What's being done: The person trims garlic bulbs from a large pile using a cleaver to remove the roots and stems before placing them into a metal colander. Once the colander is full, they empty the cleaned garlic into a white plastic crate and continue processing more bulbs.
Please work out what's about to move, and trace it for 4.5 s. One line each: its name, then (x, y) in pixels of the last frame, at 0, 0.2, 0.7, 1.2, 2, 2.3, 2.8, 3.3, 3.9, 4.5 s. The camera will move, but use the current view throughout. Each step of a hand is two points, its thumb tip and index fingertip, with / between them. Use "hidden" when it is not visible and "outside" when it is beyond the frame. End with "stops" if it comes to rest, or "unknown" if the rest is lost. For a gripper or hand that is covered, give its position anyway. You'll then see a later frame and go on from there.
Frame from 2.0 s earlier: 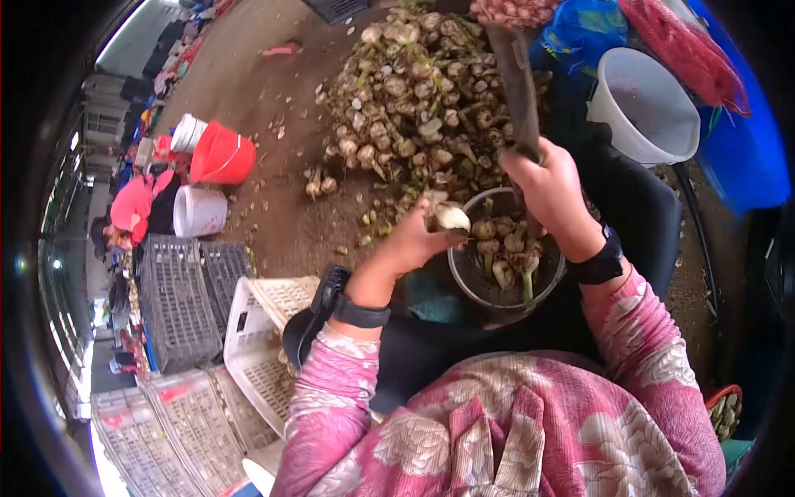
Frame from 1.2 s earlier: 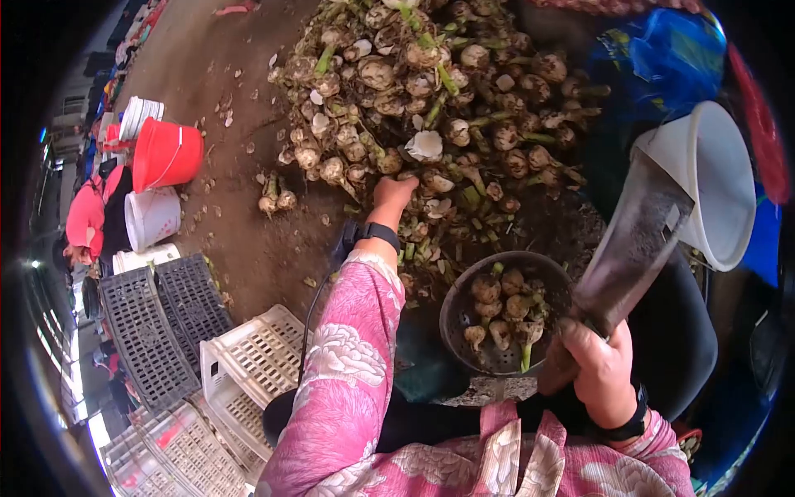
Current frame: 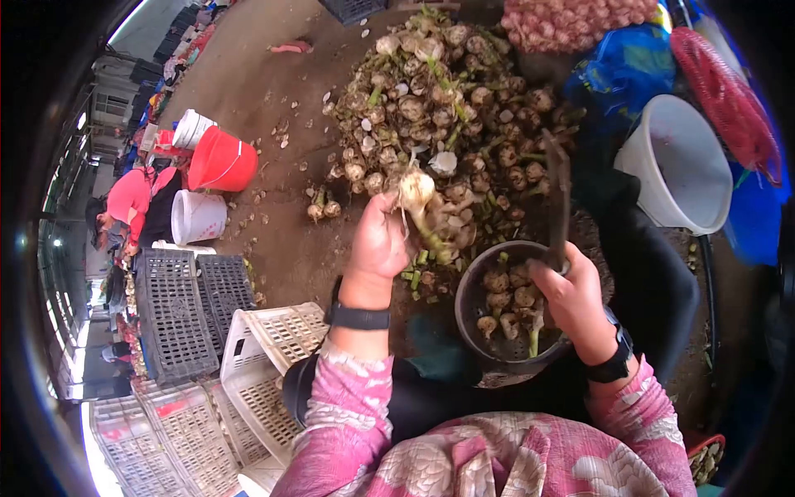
steel cleaver: (558, 205) (529, 228) (453, 292) (470, 275) (711, 221) (652, 187) (625, 181) (580, 231) (439, 327) (520, 225)
garlic bulb with long green stem: (416, 190) (419, 282) (401, 355) (363, 361) hidden hidden hidden hidden hidden hidden
large garlic bulb with green stem: hidden hidden hidden hidden hidden (458, 196) (458, 200) (481, 289) (409, 291) (407, 367)
left hand: (379, 191)/(422, 180) (435, 314)/(431, 260) (429, 383)/(405, 335) (397, 370)/(346, 319) (419, 236)/(412, 229) (413, 214)/(410, 216) (471, 192)/(451, 191) (500, 345)/(499, 288) (425, 362)/(396, 295) (403, 435)/(385, 337)
right hand: (536, 267)/(536, 262) (535, 286)/(553, 277) (485, 316)/(492, 305) (473, 350)/(484, 340) (662, 251)/(656, 263) (608, 244)/(599, 248) (585, 231)/(581, 257) (500, 323)/(503, 292) (486, 348)/(501, 339) (537, 278)/(546, 273)

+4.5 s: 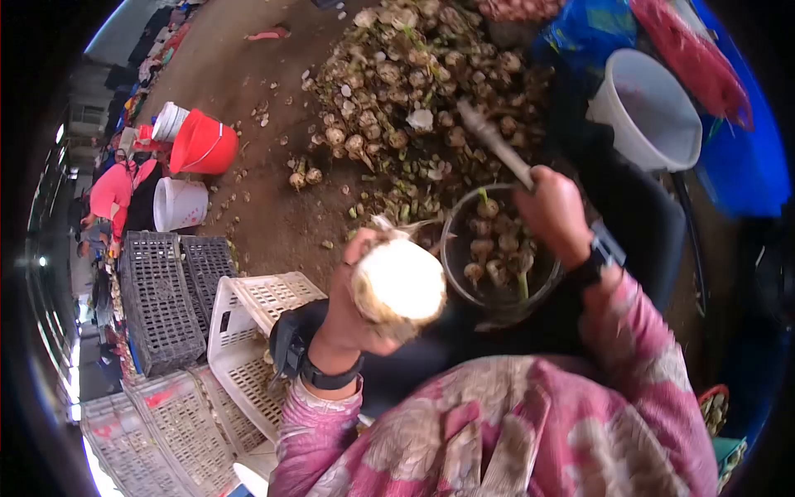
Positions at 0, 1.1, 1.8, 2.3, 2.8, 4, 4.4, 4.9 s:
steel cleaver: (497, 145) (619, 79) (573, 90) (549, 110) (502, 127) (463, 151) (436, 169) (592, 92)
large garlic bulb with green stem: (399, 283) (484, 254) stops
garlic bulb with long stem: hidden hidden (412, 144) (471, 183) (402, 221) (313, 211) (331, 227) (489, 212)
left hand: (402, 334)/(377, 226) (424, 163)/(398, 156) (436, 129)/(413, 125) (492, 153)/(509, 162) (433, 260)/(396, 195) (287, 221)/(306, 202) (291, 232)/(319, 214) (413, 178)/(369, 170)
right hand: (519, 193)/(527, 190) (581, 135)/(578, 145) (543, 123)/(531, 126) (507, 180)/(513, 153) (471, 216)/(488, 212) (471, 217)/(484, 211) (472, 237)/(478, 229) (558, 153)/(558, 160)

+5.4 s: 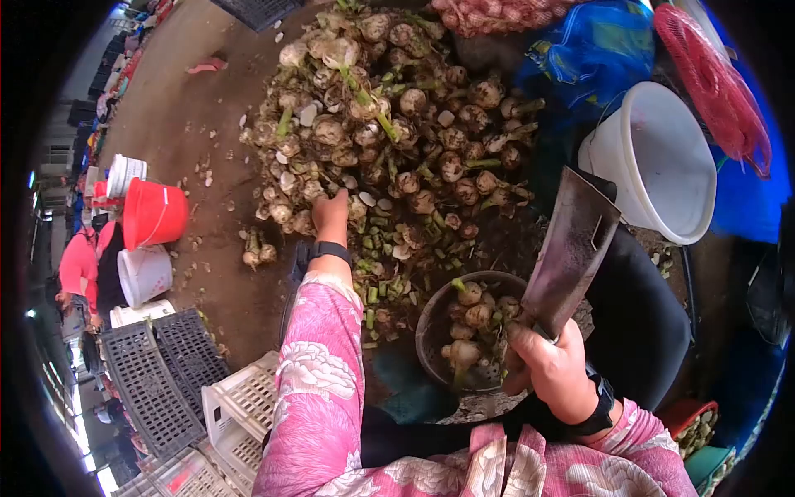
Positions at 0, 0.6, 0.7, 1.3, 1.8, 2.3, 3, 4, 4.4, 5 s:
steel cleaver: (569, 255) (632, 342) (616, 386) (369, 487) (454, 355) (498, 321) (676, 253) (552, 490) (376, 468) (471, 317)
large garlic bulb with pale stem: hidden (517, 413) (481, 456) (364, 474) (325, 476) outside hidden hidden hidden hidden
muddy garlic bulb: hidden hidden hidden hidden hidden hidden hidden (396, 404) (351, 397) (373, 423)
left hand: (345, 186)/(323, 199) (457, 452)/(445, 403) (476, 493)/(457, 442) (345, 475)/(368, 454) (364, 492)/(279, 438) outside (409, 192)/(379, 186) (436, 490)/(401, 472) outside/(359, 467) outside/(366, 480)
right hand: (514, 333)/(503, 321) (557, 395)/(543, 382) (503, 453)/(502, 432) (422, 474)/(433, 473) (454, 409)/(472, 400) (495, 388)/(500, 378) (607, 336)/(596, 335) outside/(438, 493) (437, 469)/(448, 469) (495, 363)/(508, 352)

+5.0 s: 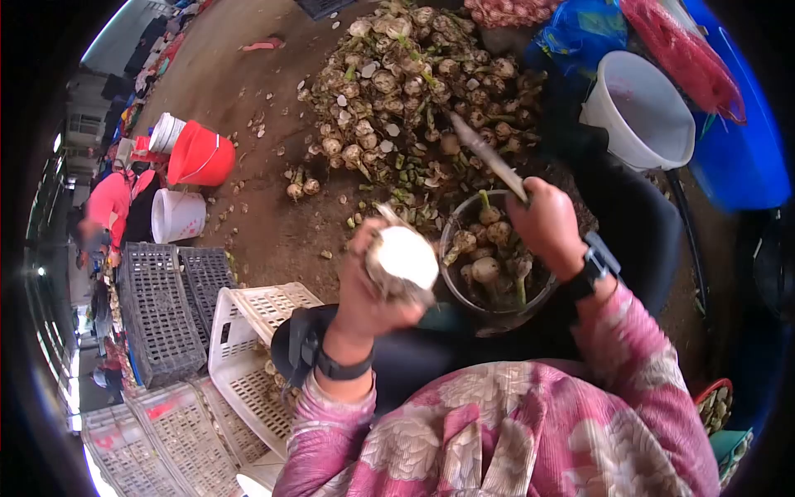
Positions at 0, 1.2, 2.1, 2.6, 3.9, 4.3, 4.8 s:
steel cleaver: (488, 155) (651, 96) (597, 108) (564, 131) (490, 163) (511, 140) (657, 102)
muddy garlic bulb: (401, 263) (470, 223) (470, 223) hidden hidden hidden hidden
garlic bulb with pale green stem: hidden hidden (468, 137) (482, 211) (377, 244) (412, 204) hidden
left hand: (429, 307)/(399, 233) (412, 172)/(402, 172) (451, 121)/(464, 129) (481, 247)/(442, 179) (410, 259)/(360, 208) (441, 227)/(429, 180) (446, 156)/(426, 150)
right hand: (510, 199)/(520, 195) (609, 132)/(605, 145) (547, 148)/(548, 146) (499, 201)/(491, 194) (486, 233)/(495, 230) (511, 211)/(517, 208) (613, 134)/(608, 148)

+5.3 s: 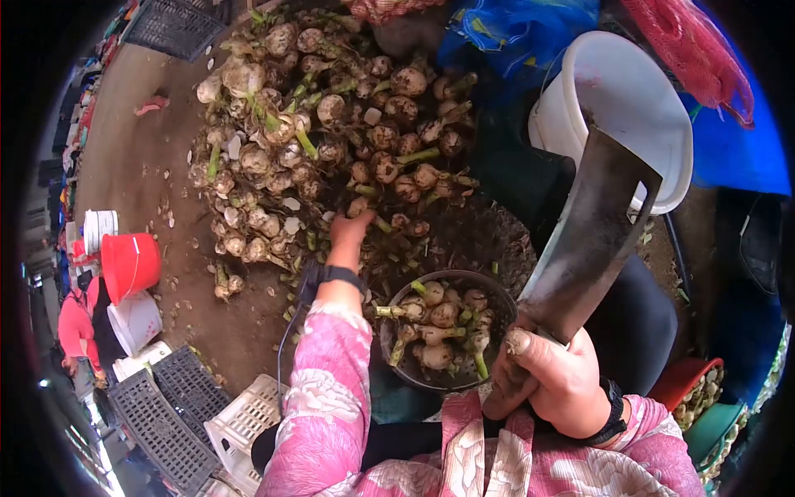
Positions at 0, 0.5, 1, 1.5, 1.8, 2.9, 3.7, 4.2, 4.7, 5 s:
steel cleaver: (589, 236) (501, 338) (346, 480) (376, 366) (338, 461) (456, 292) (431, 338) outside outside (350, 493)
round garlic bulb with green stem: (356, 209) (313, 348) (328, 400) (339, 428) (281, 431) (426, 318) stops
garlic bulb with dirty stem: hidden hidden hidden hidden hidden hidden (256, 356) (345, 431) (314, 459) (329, 464)
left hand: (369, 210)/(350, 210) (339, 444)/(302, 388) (272, 468)/(302, 451) outside/(298, 480) outside/(255, 473) (256, 260)/(254, 273) (281, 422)/(239, 379) (345, 493)/(333, 468) outside outside
right hand: (519, 333)/(501, 348) (465, 416)/(472, 408) (393, 474)/(398, 472) (420, 390)/(430, 378) (386, 483)/(398, 470) (432, 361)/(423, 355) (434, 387)/(444, 375) outside/(408, 496) (395, 493)/(405, 491) (392, 477)/(397, 472)

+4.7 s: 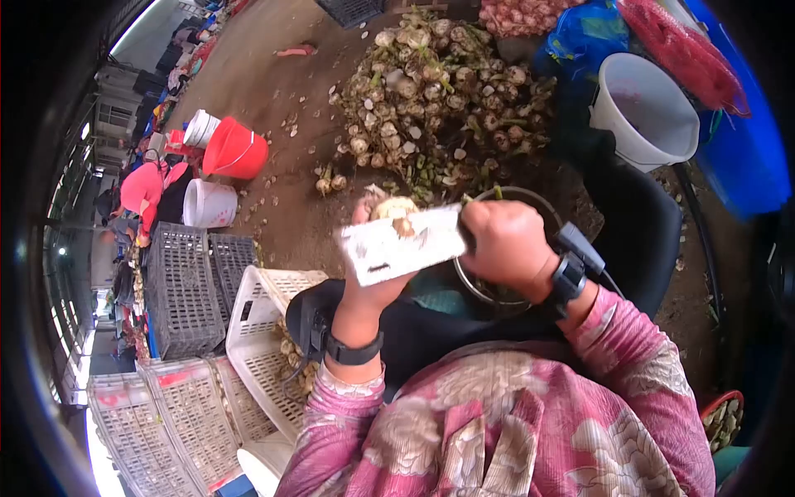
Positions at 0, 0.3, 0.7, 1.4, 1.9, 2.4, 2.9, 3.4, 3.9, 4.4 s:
steel cleaver: (405, 244) (403, 265) (395, 260) (389, 278) (450, 154) (507, 112) (588, 94) (552, 115) (548, 114) (543, 96)
garlic bulb with dirty stem: (395, 212) (401, 230) (395, 218) (394, 227) (341, 225) (422, 196) (486, 248) (486, 248) (486, 248) hidden
garlic bulb with dry stem: hidden hidden hidden hidden hidden hidden hidden (393, 156) (418, 149) (485, 153)
left hand: (414, 237)/(387, 196) (428, 261)/(399, 223) (383, 217)/(402, 204) (414, 247)/(396, 215) (373, 236)/(318, 199) (450, 209)/(436, 189) (400, 175)/(394, 176) (404, 158)/(387, 163) (418, 148)/(413, 156) (480, 168)/(479, 161)
right hand: (458, 246)/(472, 228) (454, 252)/(463, 237) (452, 251)/(462, 234) (444, 255)/(455, 241) (469, 197)/(481, 193) (501, 166)/(501, 164) (555, 136)/(552, 142) (527, 147)/(529, 155) (523, 148)/(519, 152) (497, 147)/(495, 146)

